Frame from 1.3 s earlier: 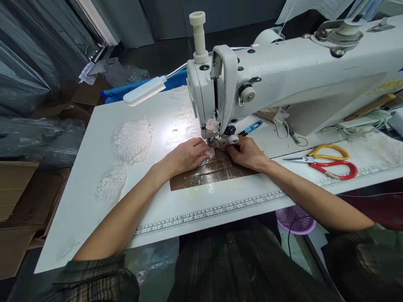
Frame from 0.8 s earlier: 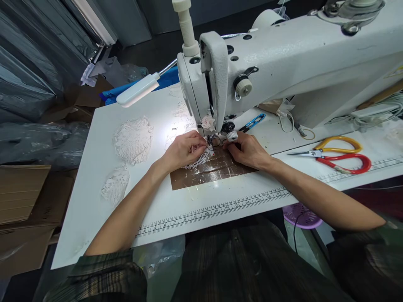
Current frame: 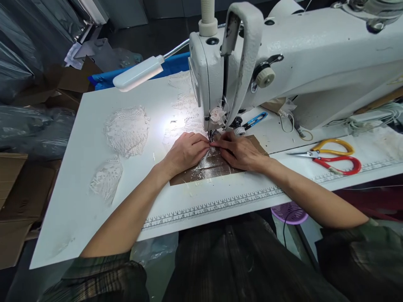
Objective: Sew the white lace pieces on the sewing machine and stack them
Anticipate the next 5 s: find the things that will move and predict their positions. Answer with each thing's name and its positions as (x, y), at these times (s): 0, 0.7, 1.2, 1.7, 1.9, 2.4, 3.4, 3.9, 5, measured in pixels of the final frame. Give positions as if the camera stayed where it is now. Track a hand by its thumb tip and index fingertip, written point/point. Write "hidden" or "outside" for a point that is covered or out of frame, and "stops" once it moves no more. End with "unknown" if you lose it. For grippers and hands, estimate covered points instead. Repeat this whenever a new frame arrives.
white lace piece: (200, 148) (199, 143) (196, 139) (193, 135) (192, 134) (189, 132) hidden hidden hidden
right hand: (221, 150)/(209, 146) (226, 148)/(216, 145) (222, 154)/(211, 150) (220, 154)/(213, 151) (219, 153)/(212, 149) (226, 133)/(231, 149) (246, 153)/(238, 149) (246, 158)/(239, 152) (245, 158)/(238, 153)

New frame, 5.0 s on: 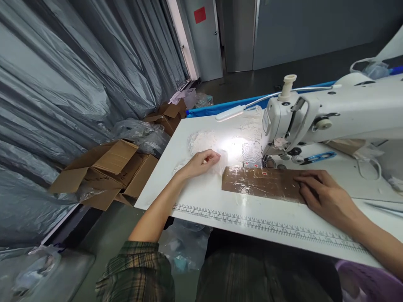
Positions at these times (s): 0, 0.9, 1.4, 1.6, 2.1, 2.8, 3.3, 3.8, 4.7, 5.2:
white lace piece: (220, 163) (233, 175) (266, 190) (271, 203) (275, 183) (244, 180) (243, 183) (246, 172) (255, 162) (255, 164)
left hand: (218, 157)/(216, 164) (237, 167)/(231, 169) (277, 179)/(266, 180) (270, 179)/(259, 175) (253, 170)/(259, 175) (247, 152)/(248, 163) (255, 171)/(250, 166) (256, 147)/(256, 143) (257, 179)/(258, 178) (258, 182)/(262, 182)
right hand: (301, 187)/(294, 181) (303, 185)/(290, 181) (270, 195)/(259, 186) (288, 196)/(281, 198) (283, 170)/(296, 178) (239, 168)/(243, 176) (271, 202)/(258, 194) (268, 184)/(258, 176) (276, 191)/(261, 188) (279, 179)/(265, 171)

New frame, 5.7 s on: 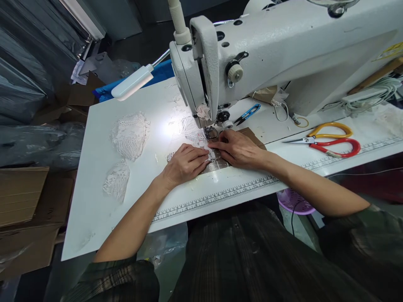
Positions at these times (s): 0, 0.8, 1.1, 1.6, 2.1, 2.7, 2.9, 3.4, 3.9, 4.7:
white lace piece: (197, 144) (199, 154) (197, 148) (198, 145) (198, 142) (192, 138) (192, 138) (192, 138) (192, 137) (191, 131)
left hand: (207, 162)/(210, 162) (203, 154)/(200, 153) (208, 160)/(207, 152) (208, 159)/(208, 147) (207, 152)/(209, 142) (206, 151)/(209, 142) (207, 151)/(208, 143) (205, 152)/(208, 141) (205, 152)/(209, 149) (205, 146)/(206, 140)
right hand: (220, 151)/(208, 147) (224, 158)/(210, 161) (224, 159)/(211, 160) (221, 158)/(210, 158) (220, 155)/(207, 155) (219, 156)/(207, 154) (219, 156)/(207, 155) (219, 156)/(207, 155) (219, 156)/(207, 155) (217, 149)/(208, 145)

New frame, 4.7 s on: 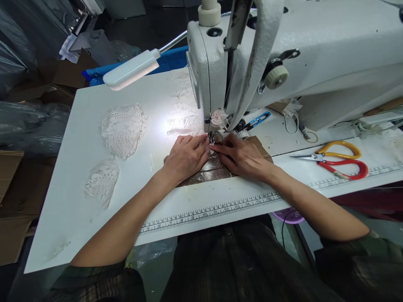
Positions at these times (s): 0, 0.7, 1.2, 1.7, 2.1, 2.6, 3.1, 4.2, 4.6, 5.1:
white lace piece: (194, 133) (194, 135) (196, 136) (193, 137) (195, 134) (192, 136) (191, 134) (190, 133) (192, 139) (198, 152)
blue thread snips: (258, 120) (258, 120) (258, 120) (252, 126) (256, 150) (218, 145) (213, 142) (215, 142) (221, 149) (251, 134)
left hand: (208, 152)/(210, 144) (208, 154)/(209, 155) (207, 152)/(208, 155) (204, 153)/(212, 156) (211, 147)/(206, 139) (208, 147)/(205, 136) (207, 144)/(204, 136) (208, 143)/(203, 132) (205, 149)/(204, 140) (205, 140)/(206, 143)
right hand: (221, 156)/(211, 150) (228, 151)/(224, 145) (228, 153)/(224, 148) (259, 133)/(250, 127) (252, 151)/(253, 156) (216, 144)/(220, 148) (210, 144)/(215, 141) (211, 143)/(216, 141) (214, 149)/(218, 147) (247, 139)/(244, 130)

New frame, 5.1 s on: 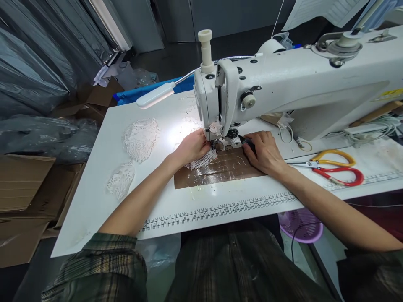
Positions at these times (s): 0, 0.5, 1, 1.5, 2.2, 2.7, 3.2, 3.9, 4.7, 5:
white lace piece: (201, 158) (203, 151) (204, 154) (202, 146) (199, 145) (200, 144) (201, 141) (197, 142) (195, 139) (195, 138)
left hand: (208, 147)/(209, 150) (208, 161)/(210, 163) (223, 172)/(221, 174) (208, 164)/(211, 160) (209, 157)/(211, 156) (209, 157)/(210, 159) (210, 159)/(211, 160) (210, 163)/(212, 160) (212, 165)/(213, 151) (212, 165)/(213, 151)
right hand: (245, 147)/(242, 139) (249, 146)/(243, 141) (220, 177)/(213, 168) (260, 132)/(254, 130) (224, 166)/(212, 163) (225, 156)/(215, 152) (224, 161)/(213, 158) (222, 160)/(213, 157) (223, 154)/(221, 156) (226, 145)/(228, 144)

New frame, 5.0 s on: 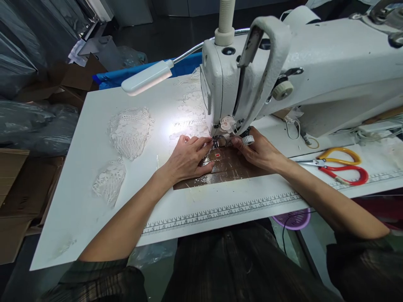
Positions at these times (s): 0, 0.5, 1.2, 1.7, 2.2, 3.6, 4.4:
white lace piece: hidden hidden (129, 138) (171, 156) (186, 179) (186, 179) (206, 166)
small white lace piece: hidden hidden hidden hidden (96, 192) (209, 185) (211, 161)
left hand: (214, 163)/(215, 147) (206, 146)/(213, 144) (147, 147)/(142, 142) (167, 164)/(168, 167) (107, 182)/(107, 179) (202, 170)/(198, 163) (212, 169)/(215, 156)
right hand: (232, 141)/(232, 141) (242, 157)/(235, 151) (242, 160)/(235, 153) (242, 159)/(236, 154) (220, 189)/(206, 179) (216, 174)/(212, 172) (223, 159)/(227, 161)

